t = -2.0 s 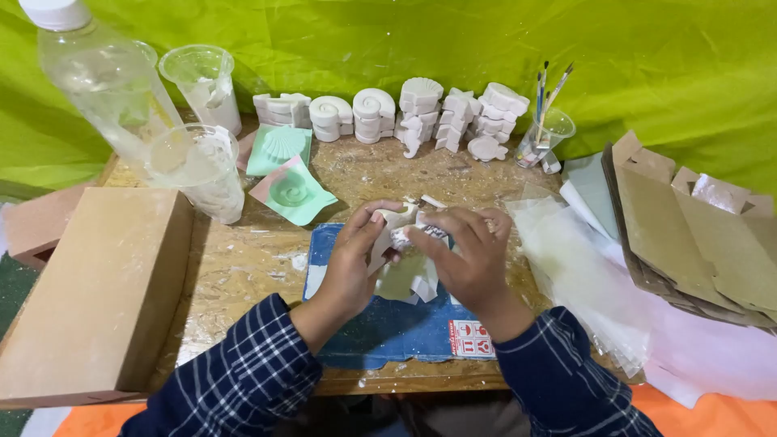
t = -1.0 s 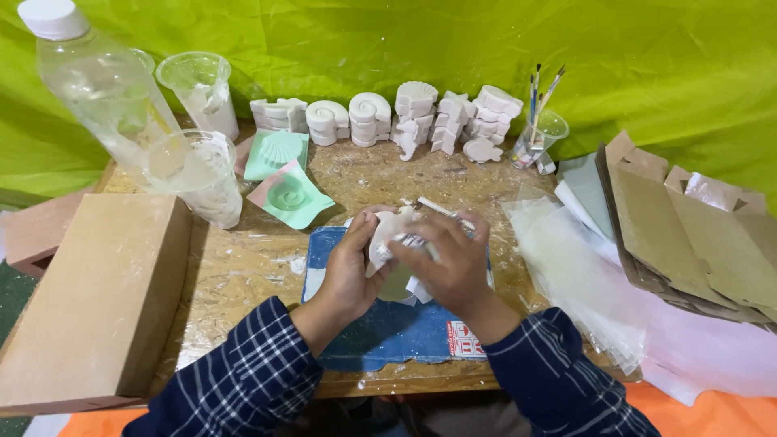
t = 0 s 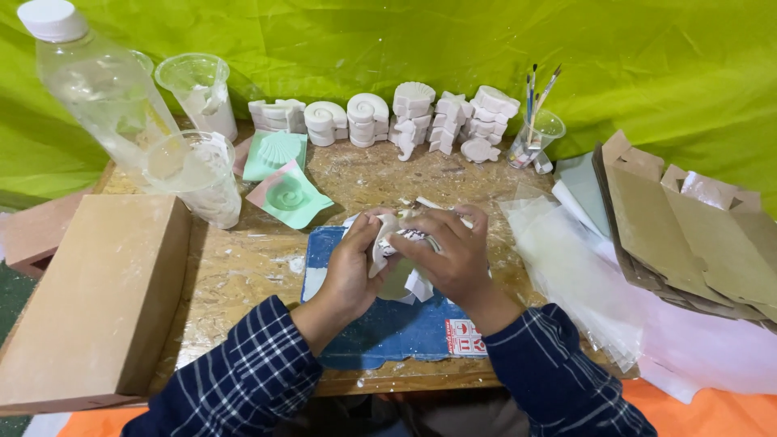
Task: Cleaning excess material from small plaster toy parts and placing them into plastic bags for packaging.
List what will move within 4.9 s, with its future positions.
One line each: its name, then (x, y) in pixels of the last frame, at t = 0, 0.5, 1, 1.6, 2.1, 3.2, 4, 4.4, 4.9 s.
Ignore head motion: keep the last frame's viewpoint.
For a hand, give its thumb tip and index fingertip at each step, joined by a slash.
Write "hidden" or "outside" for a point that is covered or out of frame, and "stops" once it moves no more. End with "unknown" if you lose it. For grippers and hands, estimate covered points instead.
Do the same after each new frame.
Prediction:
patterned craft knife: (412, 234) (421, 222) (425, 220) (418, 230) (418, 227) (426, 220) (406, 241) (406, 238) (403, 252)
right hand: (410, 233)/(387, 237) (426, 221)/(399, 222) (428, 220)/(404, 221) (419, 228)/(391, 229) (423, 224)/(395, 224) (434, 217)/(407, 217) (407, 241)/(381, 240) (403, 237)/(384, 237) (399, 256)/(379, 257)

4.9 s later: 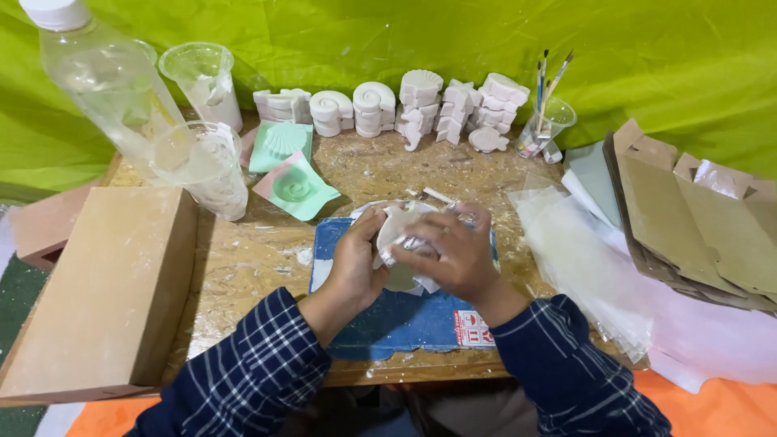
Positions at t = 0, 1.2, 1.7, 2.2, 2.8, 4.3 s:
patterned craft knife: (413, 244) (406, 245) (401, 253) (412, 235) (400, 237) (413, 219)
left hand: (378, 215)/(399, 207) (366, 211)/(385, 200) (372, 209)/(392, 199) (371, 212)/(392, 202) (374, 212)/(397, 204) (364, 210)/(384, 201)
right hand: (408, 248)/(388, 249) (405, 247)/(383, 249) (399, 255)/(377, 258) (410, 236)/(391, 239) (408, 235)/(394, 235) (421, 227)/(411, 212)

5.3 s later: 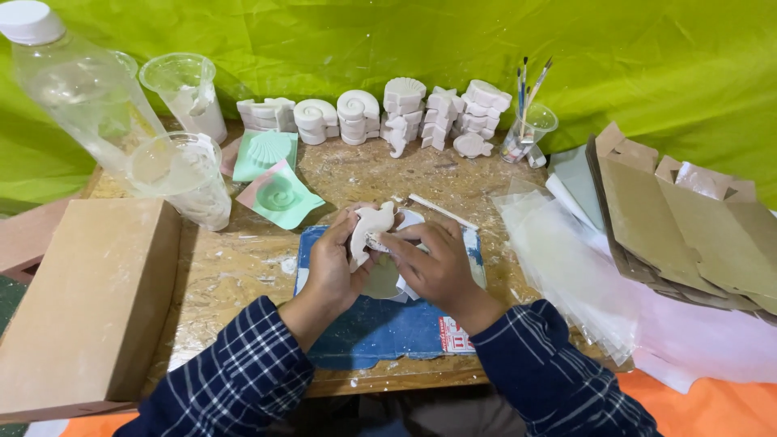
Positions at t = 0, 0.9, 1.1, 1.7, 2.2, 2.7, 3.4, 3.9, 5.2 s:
patterned craft knife: (380, 244) (382, 237) (387, 229) (381, 235) (382, 227) (382, 226) (386, 227) (396, 223) (381, 240)
left hand: (351, 216)/(372, 208) (357, 219)/(378, 212) (357, 221)/(380, 216) (358, 222)/(378, 216) (360, 221)/(382, 216) (361, 223)/(382, 217) (351, 213)/(355, 206) (349, 216)/(360, 208) (353, 214)/(377, 205)
right hand: (389, 248)/(378, 237) (392, 242)/(380, 230) (399, 236)/(386, 221) (392, 240)/(378, 228) (392, 235)/(382, 221) (394, 230)/(383, 217) (395, 233)/(383, 222) (404, 226)/(396, 211) (386, 244)/(377, 234)

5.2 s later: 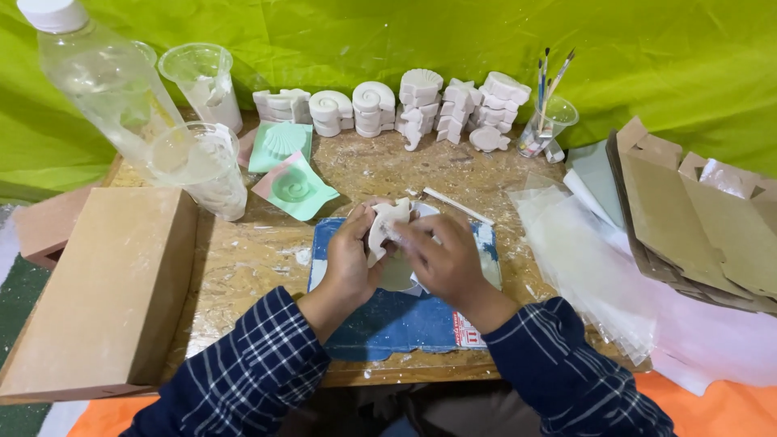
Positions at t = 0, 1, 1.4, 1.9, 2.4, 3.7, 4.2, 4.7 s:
patterned craft knife: (396, 235) (396, 239) (395, 233) (396, 232) (395, 229) (401, 236) (413, 243) (421, 220)
right hand: (401, 239)/(392, 229) (403, 244)/(391, 231) (408, 238)/(395, 228) (409, 237)/(395, 225) (408, 232)/(399, 220) (411, 238)/(400, 228) (405, 242)/(396, 239) (427, 222)/(421, 209)

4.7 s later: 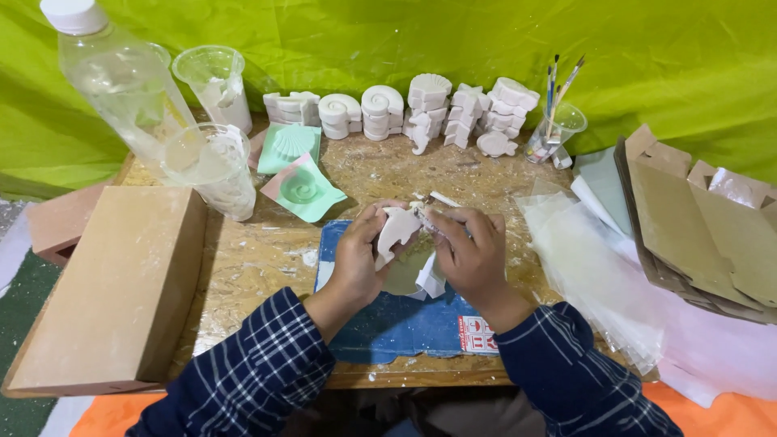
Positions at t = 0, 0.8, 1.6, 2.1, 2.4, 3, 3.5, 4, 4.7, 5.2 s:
white plaster dolphin figure: (396, 229) (393, 228) (392, 227) (394, 226) (393, 227) (394, 229) (392, 227) (396, 228) (392, 227) (381, 218)
patterned craft knife: (427, 222) (419, 232) (411, 236) (431, 226) (433, 236) (436, 234) (421, 232) (399, 251) (403, 249) (395, 255)
left hand: (379, 213)/(401, 206) (377, 212)/(399, 206) (375, 210)/(399, 201) (373, 211)/(394, 201) (374, 211)/(396, 202) (375, 214)/(397, 203) (375, 212)/(397, 202) (379, 207)/(402, 200) (378, 211)/(399, 200) (365, 201)/(386, 187)
right hand: (433, 225)/(428, 212) (426, 232)/(418, 223) (416, 240)/(408, 231) (433, 226)/(426, 215) (428, 235)/(424, 226) (432, 229)/(429, 221) (422, 238)/(420, 230) (404, 254)/(399, 248) (410, 249)/(401, 246) (400, 259)/(396, 254)

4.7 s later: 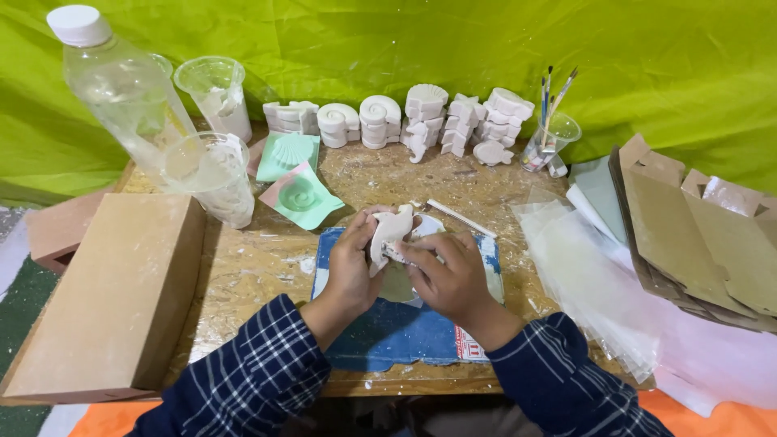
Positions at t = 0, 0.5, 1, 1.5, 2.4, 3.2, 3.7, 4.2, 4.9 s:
white plaster dolphin figure: (388, 232) (378, 222) (372, 220) (387, 215) (401, 225) (402, 227) (400, 229) (389, 223) (386, 222)
patterned craft knife: (399, 254) (392, 259) (393, 257) (430, 241) (494, 214) stops
thin white stick: (461, 217) (461, 217) (461, 217) (461, 217) (437, 210) (430, 212) (425, 215) (403, 228) (394, 241)
left hand: (375, 215)/(396, 205) (362, 206)/(383, 192) (352, 207)/(371, 193) (395, 219)/(390, 192) (398, 219)/(406, 200) (396, 217)/(408, 205) (394, 217)/(408, 207) (376, 213)/(391, 204) (373, 211)/(384, 205)
right hand: (406, 253)/(398, 250) (397, 263)/(393, 258) (400, 259)/(399, 259) (467, 205)/(464, 187) (444, 218)/(440, 200) (441, 220)/(435, 208) (443, 224)/(433, 212) (429, 235)/(410, 220) (415, 245)/(405, 234)

